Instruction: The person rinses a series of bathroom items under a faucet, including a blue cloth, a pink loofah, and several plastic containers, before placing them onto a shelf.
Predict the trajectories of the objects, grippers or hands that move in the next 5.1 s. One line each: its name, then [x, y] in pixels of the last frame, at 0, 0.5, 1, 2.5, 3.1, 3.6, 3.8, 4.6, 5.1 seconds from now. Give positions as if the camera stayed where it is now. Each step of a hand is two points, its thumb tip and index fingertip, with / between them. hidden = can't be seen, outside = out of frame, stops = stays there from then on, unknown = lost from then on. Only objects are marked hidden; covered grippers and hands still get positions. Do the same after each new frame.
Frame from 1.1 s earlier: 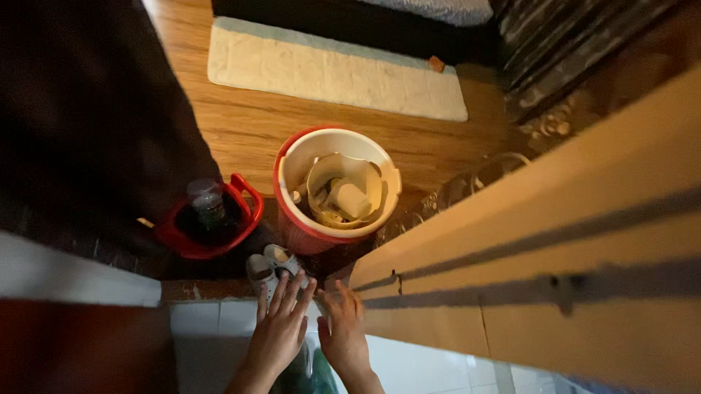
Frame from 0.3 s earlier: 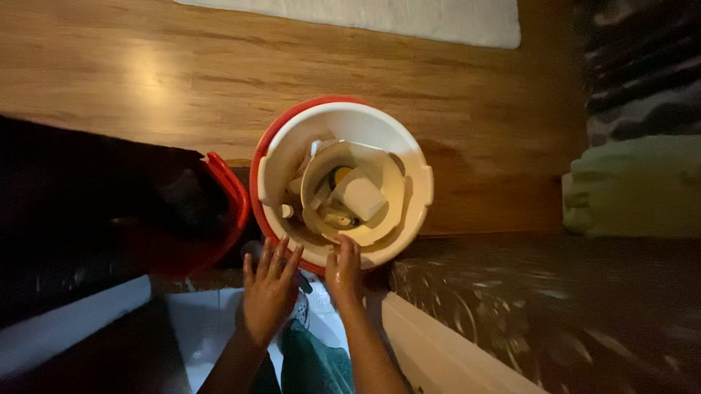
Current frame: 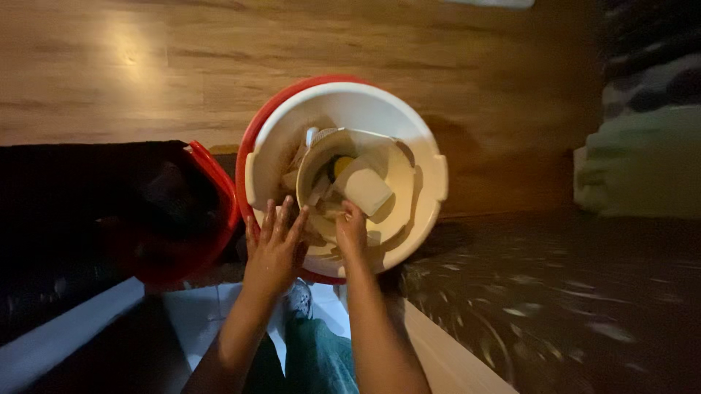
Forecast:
white tube with pink cap: hidden hidden [332, 191] outside outside outside outside outside outside
left hand: [304, 246]/[304, 208] [308, 242]/[300, 203] [309, 241]/[300, 201] outside/[323, 386] outside outside outside outside outside
right hand: [338, 213]/[343, 202] [319, 191]/[335, 195] [330, 193]/[338, 195] outside outside outside outside outside outside

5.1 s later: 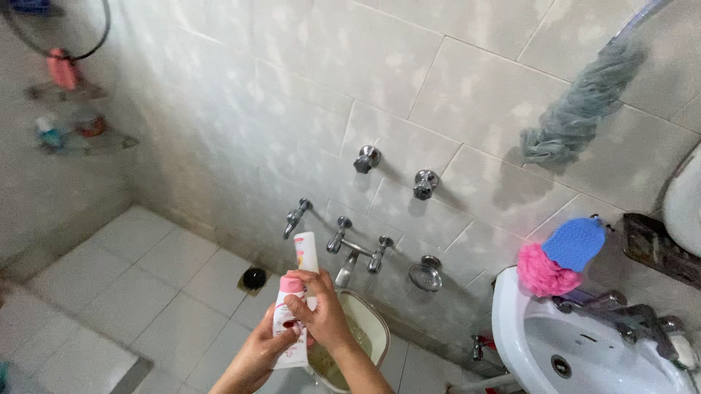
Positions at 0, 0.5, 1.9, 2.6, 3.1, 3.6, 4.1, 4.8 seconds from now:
white tube with pink cap: [290, 322] [264, 252] [336, 301] [336, 295] [333, 297] [336, 306] [334, 300] [362, 302]
white lotion bottle with blue cap: [307, 258] [308, 246] hidden hidden [342, 293] [336, 303] [329, 313] [341, 302]
left hand: [295, 331]/[294, 299] [274, 252]/[280, 244] [334, 300]/[336, 304] [336, 294]/[331, 286] [335, 301]/[329, 303] [329, 304]/[328, 305] [320, 309]/[327, 311] [349, 299]/[342, 282]
right hand: [290, 298]/[293, 275] [306, 256]/[319, 246] [337, 300]/[339, 309] [344, 292]/[337, 296] [344, 289]/[346, 289] [332, 293]/[335, 294] [334, 291]/[346, 289] [351, 294]/[353, 295]

